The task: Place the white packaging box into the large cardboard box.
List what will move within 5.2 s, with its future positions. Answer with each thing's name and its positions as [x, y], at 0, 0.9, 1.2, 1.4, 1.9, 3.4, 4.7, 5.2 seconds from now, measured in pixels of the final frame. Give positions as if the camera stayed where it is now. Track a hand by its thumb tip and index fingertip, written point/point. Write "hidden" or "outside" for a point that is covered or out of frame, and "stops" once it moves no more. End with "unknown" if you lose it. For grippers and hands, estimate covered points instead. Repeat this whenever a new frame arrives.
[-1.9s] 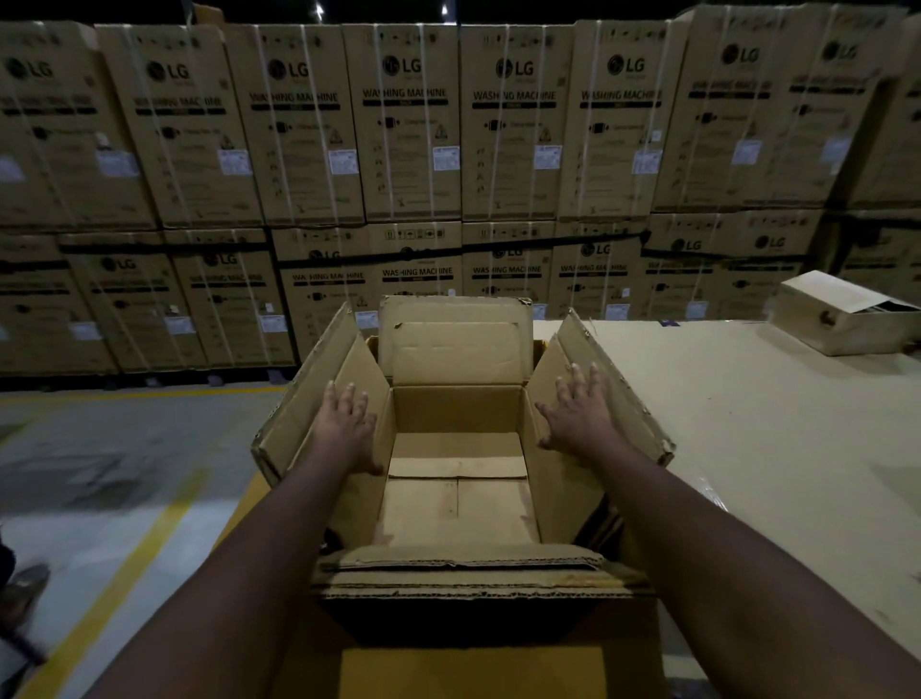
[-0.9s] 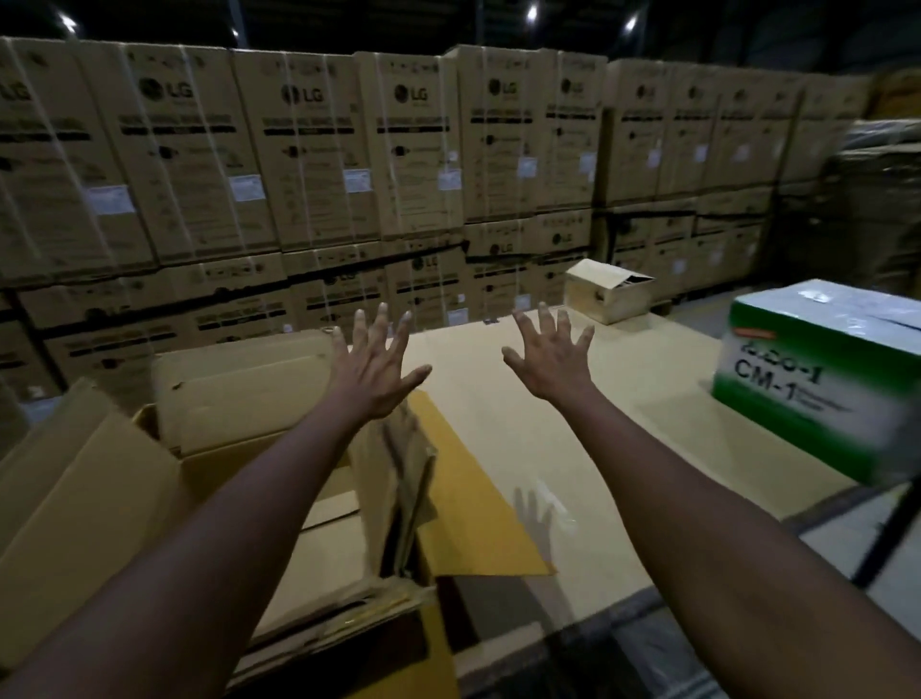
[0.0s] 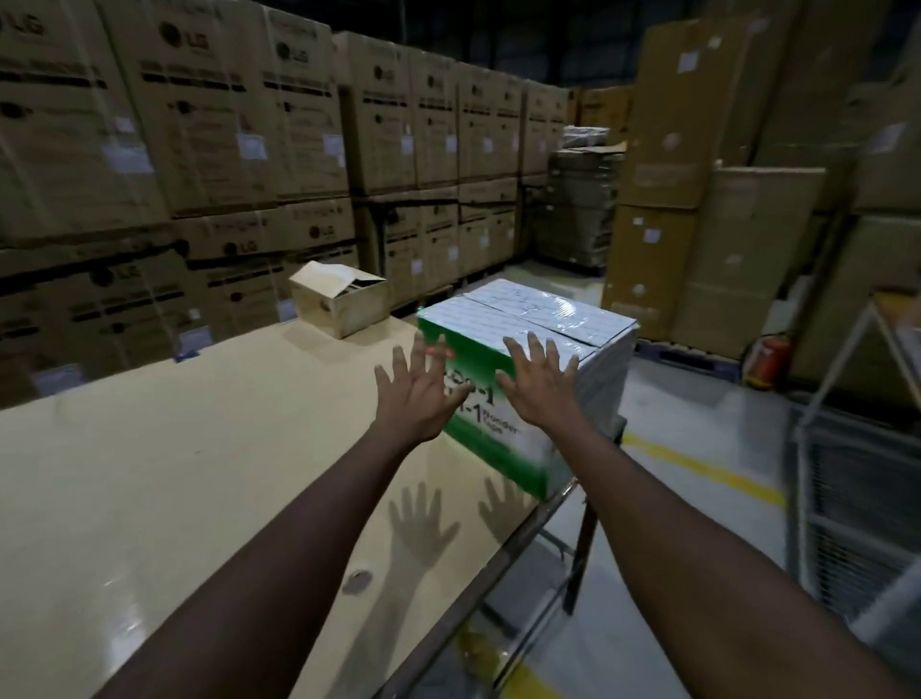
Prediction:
white and green packaging box: [527, 378] [524, 391] [519, 385] [503, 385] [308, 355] hidden outside outside
left hand: [468, 384]/[438, 337] [526, 333]/[478, 325] [536, 335]/[486, 328] [520, 335]/[472, 336] [335, 317]/[243, 286] unknown
right hand: [497, 370]/[512, 337] [548, 319]/[543, 305] [533, 324]/[524, 311] [515, 322]/[505, 308] [338, 296]/[325, 270] unknown

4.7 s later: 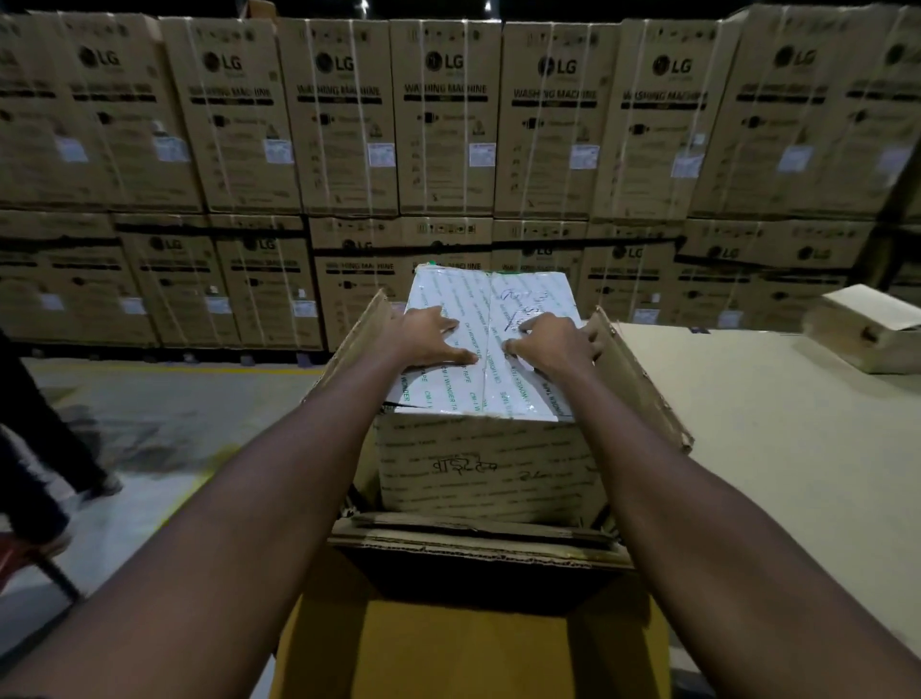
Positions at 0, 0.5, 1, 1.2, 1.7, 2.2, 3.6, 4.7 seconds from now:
white and green packaging box: [489, 396] [486, 415] [484, 419] [485, 416] [481, 417] [492, 419] [470, 411] [483, 425]
left hand: [478, 358]/[451, 320] [477, 388]/[457, 355] [477, 397]/[457, 360] [477, 398]/[457, 358] [453, 372]/[441, 343] [497, 381]/[484, 348] [362, 349]/[351, 316] [415, 344]/[397, 317]
right hand: [505, 347]/[523, 342] [499, 380]/[515, 362] [492, 390]/[514, 366] [484, 380]/[503, 358] [475, 384]/[488, 347] [536, 311]/[542, 283] [467, 333]/[483, 281] [463, 371]/[455, 313]

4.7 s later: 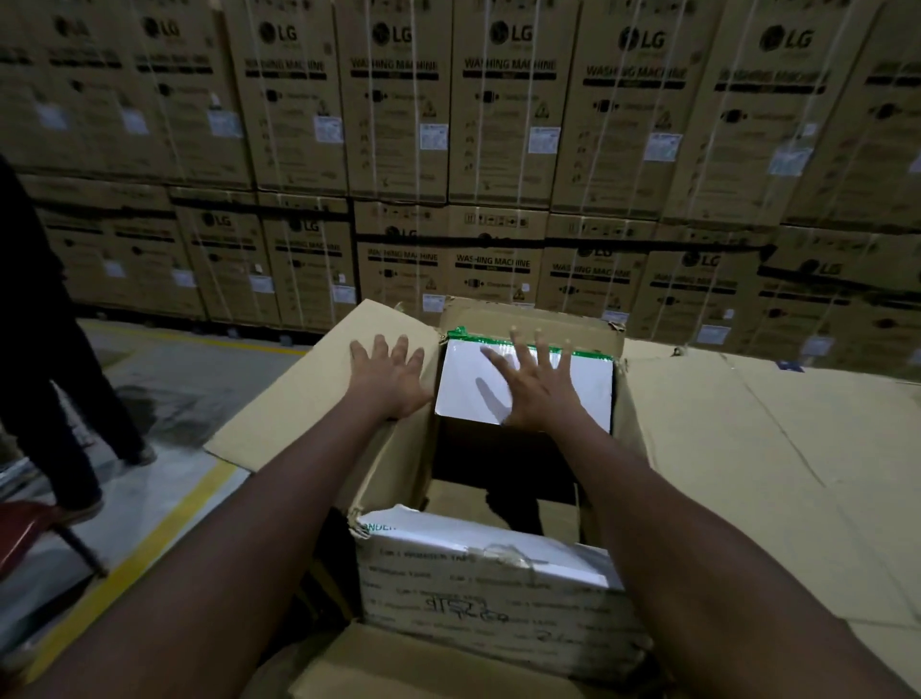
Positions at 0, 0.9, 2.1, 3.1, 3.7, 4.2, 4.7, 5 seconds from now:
left hand: [434, 383]/[417, 343] [428, 386]/[417, 344] [472, 423]/[474, 370] [562, 501]/[574, 483] [563, 441]/[554, 397] [574, 480]/[576, 385] [601, 653]/[577, 519] [554, 692]/[521, 553]
right hand: [493, 420]/[489, 345] [547, 310]/[520, 260] [525, 348]/[544, 305] [612, 342]/[636, 290] [603, 306]/[638, 247] [596, 362]/[644, 286] [603, 497]/[694, 380] [585, 619]/[662, 475]

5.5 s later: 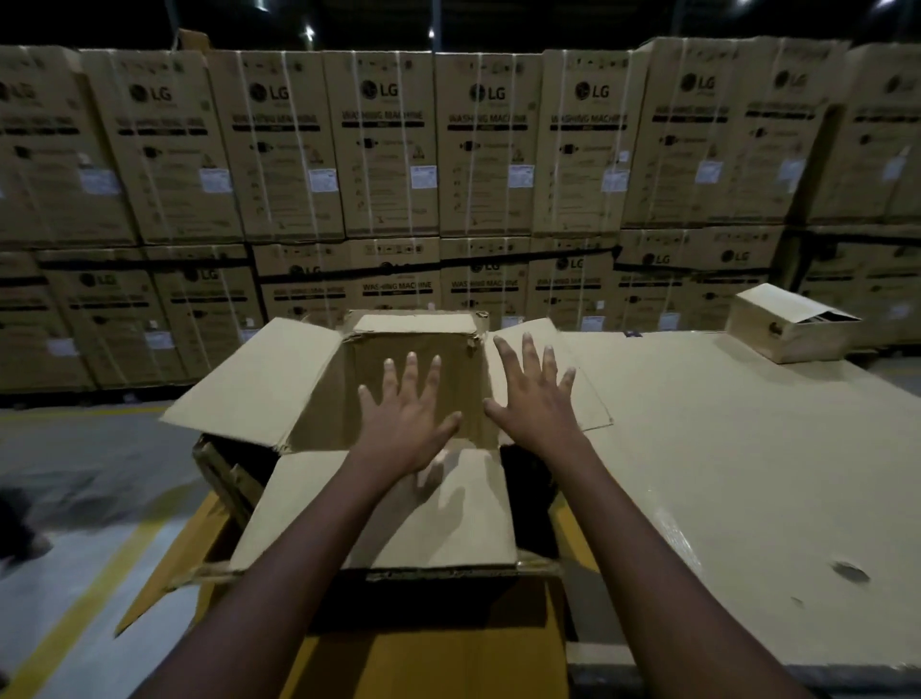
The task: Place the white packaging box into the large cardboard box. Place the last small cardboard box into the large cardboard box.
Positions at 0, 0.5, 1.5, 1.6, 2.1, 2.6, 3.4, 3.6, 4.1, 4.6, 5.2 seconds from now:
small cardboard box with torn white top: [792, 324] [792, 324] [792, 324] [792, 324] [792, 324] [800, 327] [791, 370] [793, 388] [793, 345] [757, 306] [592, 215]
left hand: [461, 409]/[433, 354] [676, 330]/[655, 284] [870, 340]/[848, 314] [869, 342]/[848, 317] [837, 341]/[815, 324] [807, 320]/[791, 306] [809, 364]/[769, 354] [824, 388]/[774, 374] [829, 363]/[774, 332] [808, 327]/[755, 283] [612, 230]/[552, 170]
right hand: [482, 397]/[502, 334] [689, 346]/[707, 307] [894, 343]/[901, 322] [890, 342]/[896, 322] [868, 332]/[870, 316] [841, 319]/[833, 309] [834, 360]/[832, 353] [836, 379]/[837, 373] [839, 353]/[841, 334] [811, 315]/[798, 295] [637, 220]/[624, 194]

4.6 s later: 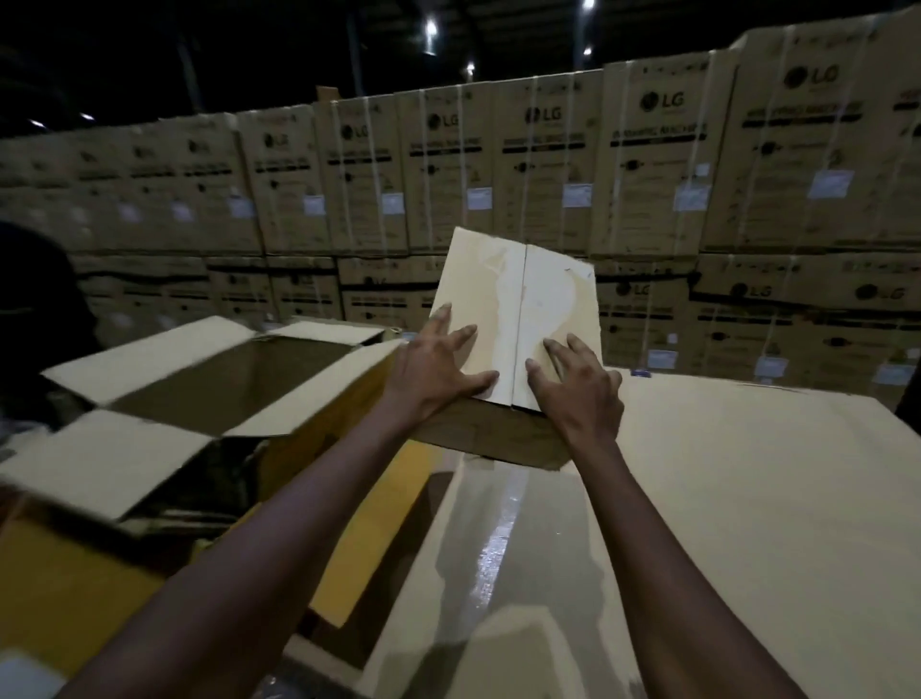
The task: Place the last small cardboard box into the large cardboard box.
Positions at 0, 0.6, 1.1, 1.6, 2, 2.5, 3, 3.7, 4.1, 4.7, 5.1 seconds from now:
small cardboard box with torn white top: [508, 346] [226, 248] [191, 321] [188, 337] [201, 385] [231, 407] [265, 422] [256, 423] [258, 419] [267, 426] [268, 417]
left hand: [497, 373]/[469, 319] [192, 261]/[175, 213] [159, 322]/[157, 298] [161, 334]/[171, 315] [184, 385]/[208, 358] [222, 397]/[241, 355] [257, 416]/[272, 367] [226, 378]/[246, 349] [237, 381]/[251, 363] [240, 380]/[254, 350] [242, 385]/[255, 348]
right hand: [532, 361]/[551, 339] [228, 253]/[271, 229] [174, 315]/[214, 297] [179, 327]/[218, 316] [201, 377]/[238, 361] [251, 390]/[280, 364] [280, 382]/[311, 353] [275, 414]/[292, 392] [313, 386]/[323, 367] [296, 419]/[304, 374] [328, 375]/[317, 333]

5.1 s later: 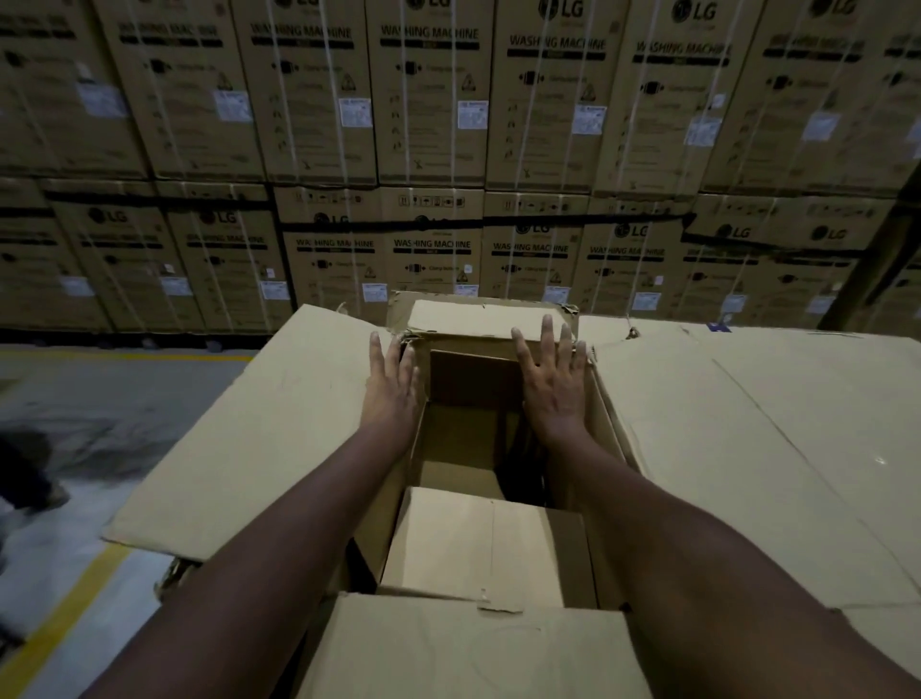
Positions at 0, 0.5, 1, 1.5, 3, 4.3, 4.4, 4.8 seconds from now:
left hand: [413, 427]/[419, 360] [453, 492]/[473, 388] [460, 483]/[472, 386] [458, 503]/[467, 390] [447, 572]/[463, 431] [439, 543]/[463, 439] [441, 547]/[456, 439] [437, 575]/[456, 460]
right hand: [540, 390]/[522, 327] [501, 406]/[525, 330] [497, 411]/[525, 330] [504, 404]/[527, 329] [534, 366]/[544, 310] [512, 377]/[532, 323] [517, 376]/[536, 323] [533, 371]/[531, 349]

